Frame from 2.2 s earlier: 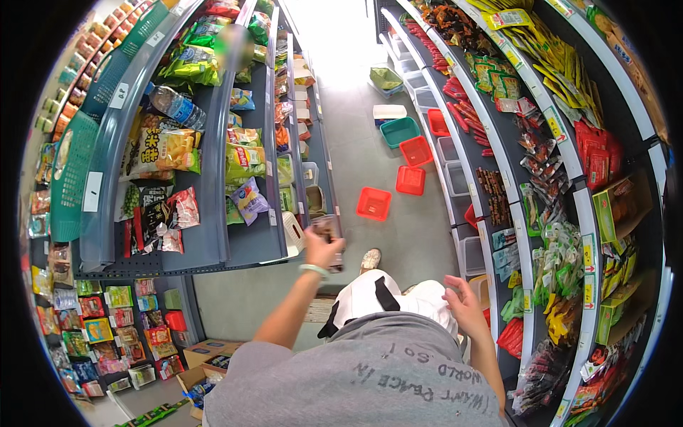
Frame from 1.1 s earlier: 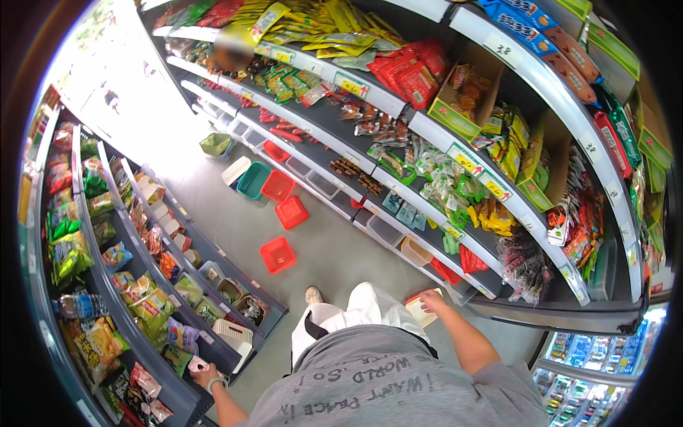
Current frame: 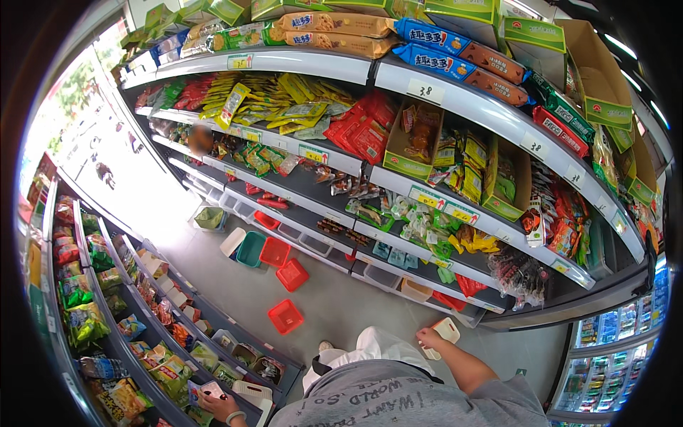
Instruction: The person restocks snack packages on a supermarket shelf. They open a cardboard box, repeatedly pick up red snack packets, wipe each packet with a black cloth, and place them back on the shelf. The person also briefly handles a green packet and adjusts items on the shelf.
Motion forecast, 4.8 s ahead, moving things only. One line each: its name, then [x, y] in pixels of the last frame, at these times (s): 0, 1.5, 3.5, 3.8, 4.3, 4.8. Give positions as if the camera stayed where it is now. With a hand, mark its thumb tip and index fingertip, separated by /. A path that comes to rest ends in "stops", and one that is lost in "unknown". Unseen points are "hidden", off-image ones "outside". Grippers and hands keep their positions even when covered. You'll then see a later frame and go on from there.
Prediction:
smartphone in a light case: [205, 393] [235, 23] outside hidden [654, 132] [630, 183]
left hand: [220, 399]/[196, 390] [257, 15]/[236, 12] outside outside [655, 137]/[642, 106] [630, 188]/[621, 134]
right hand: [414, 335]/[415, 337] [431, 327]/[430, 326] [633, 214]/[645, 198] [631, 192]/[638, 171] unknown

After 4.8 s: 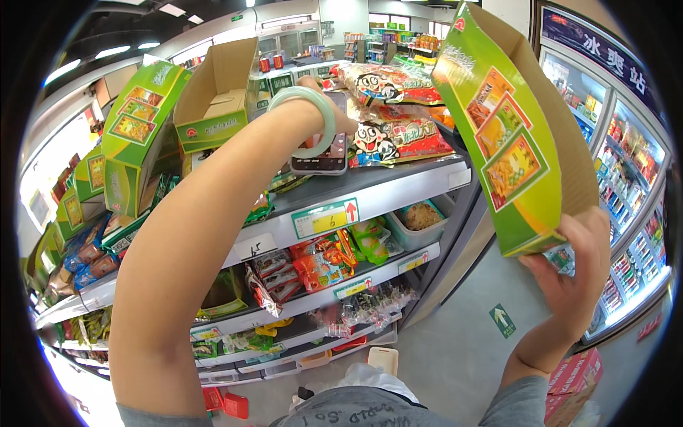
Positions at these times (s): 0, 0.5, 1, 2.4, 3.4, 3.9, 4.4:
smartphone in a light case: [322, 139] [350, 167] [365, 158] hidden [314, 156] stops
open green cardboard box: [512, 133] [475, 154] [456, 164] [411, 360] [272, 387] [301, 378] [358, 339]
left hand: [355, 129]/[297, 85] [354, 132]/[304, 85] [340, 139]/[322, 133] [284, 413]/[287, 406] [268, 417]/[255, 383] [295, 395]/[296, 373] [344, 358]/[337, 337]
right hand: [519, 251]/[554, 216] [501, 254]/[530, 224] [489, 256]/[508, 227] [397, 416]/[408, 414] outside outside [383, 362]/[390, 343]

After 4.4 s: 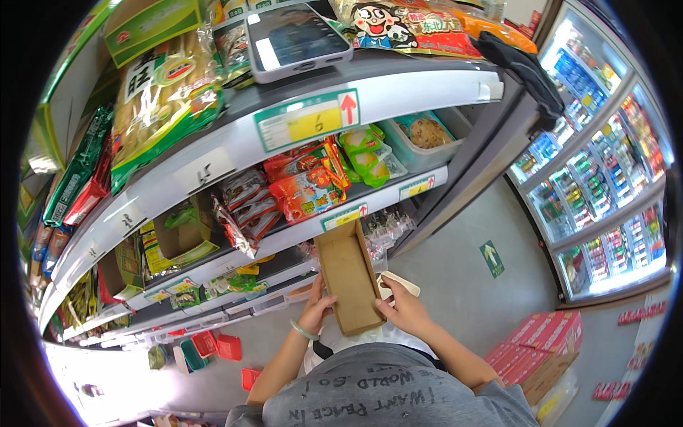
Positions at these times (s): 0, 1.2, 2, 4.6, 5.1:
left hand: [333, 298]/[324, 272] [341, 286]/[324, 271] [341, 281]/[326, 272] [351, 282]/[329, 269] [351, 283]/[329, 270]
right hand: [377, 304]/[384, 280] [384, 281]/[381, 266] [386, 279]/[382, 264] unknown

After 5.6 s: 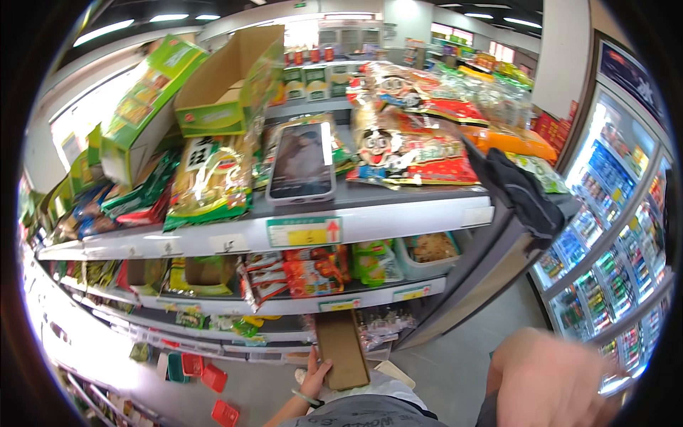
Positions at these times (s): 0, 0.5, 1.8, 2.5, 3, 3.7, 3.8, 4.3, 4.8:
black cloth: [520, 192] [512, 181] [552, 145] [511, 185] [518, 199] stops
left hand: [329, 361]/[315, 349] [328, 361]/[324, 347] [334, 362]/[325, 352] [334, 362]/[324, 351] [333, 361]/[324, 350] [319, 357]/[302, 346] [313, 355]/[289, 338] [328, 354]/[312, 337] [325, 357]/[313, 343]

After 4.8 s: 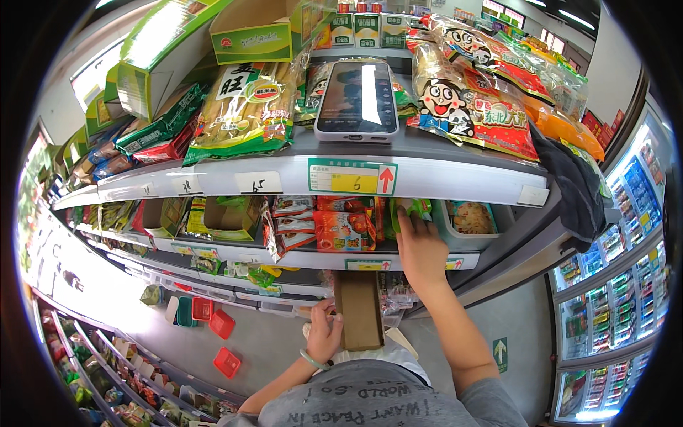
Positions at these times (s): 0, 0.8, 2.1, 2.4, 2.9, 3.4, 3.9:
left hand: [341, 318]/[330, 301] [336, 316]/[328, 310] [327, 327]/[322, 330] [334, 318]/[327, 324] [331, 317]/[324, 321] [332, 313]/[325, 319] [335, 309]/[322, 305]
right hand: [401, 237]/[404, 210] [377, 316]/[381, 292] [398, 344]/[395, 334] [400, 341]/[397, 329] [452, 278]/[462, 270] [404, 166]/[402, 152] [413, 236]/[448, 216]

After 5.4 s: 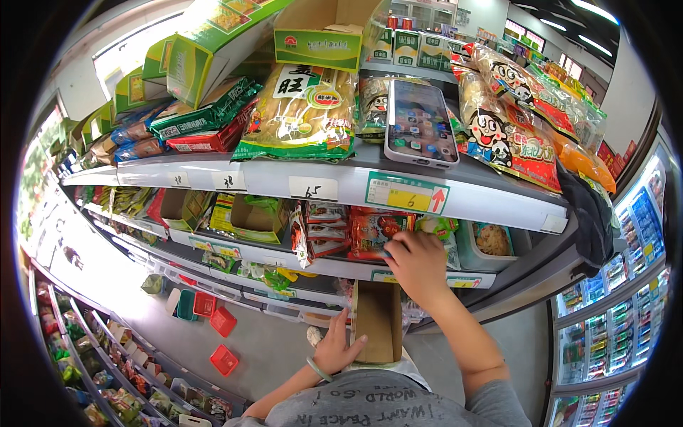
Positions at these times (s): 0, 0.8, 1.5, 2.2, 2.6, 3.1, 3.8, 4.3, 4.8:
open green cardboard box: [377, 321] [374, 320] [390, 314] stops
black cloth: [590, 222] [590, 222] [590, 222] [590, 222] [588, 219] [616, 190] [610, 180] [594, 202] [619, 124]
red snack packet: [374, 239] [401, 315] [375, 321] [346, 325] [356, 334] [351, 332] [335, 328] [339, 320] [333, 312]
left hand: [363, 340]/[344, 309] [364, 335]/[347, 310] [351, 314]/[356, 316] [319, 307]/[337, 309] [333, 316]/[349, 318] [334, 318]/[347, 320] [315, 312]/[329, 311] [323, 308]/[334, 308] [318, 300]/[327, 304]
right hand: [387, 262]/[393, 246] [407, 328]/[403, 319] [383, 343]/[378, 332] [524, 297]/[533, 280] [589, 196]/[588, 188] [629, 159]/[622, 159] [644, 125]/[635, 113] [602, 189]/[606, 184] unknown

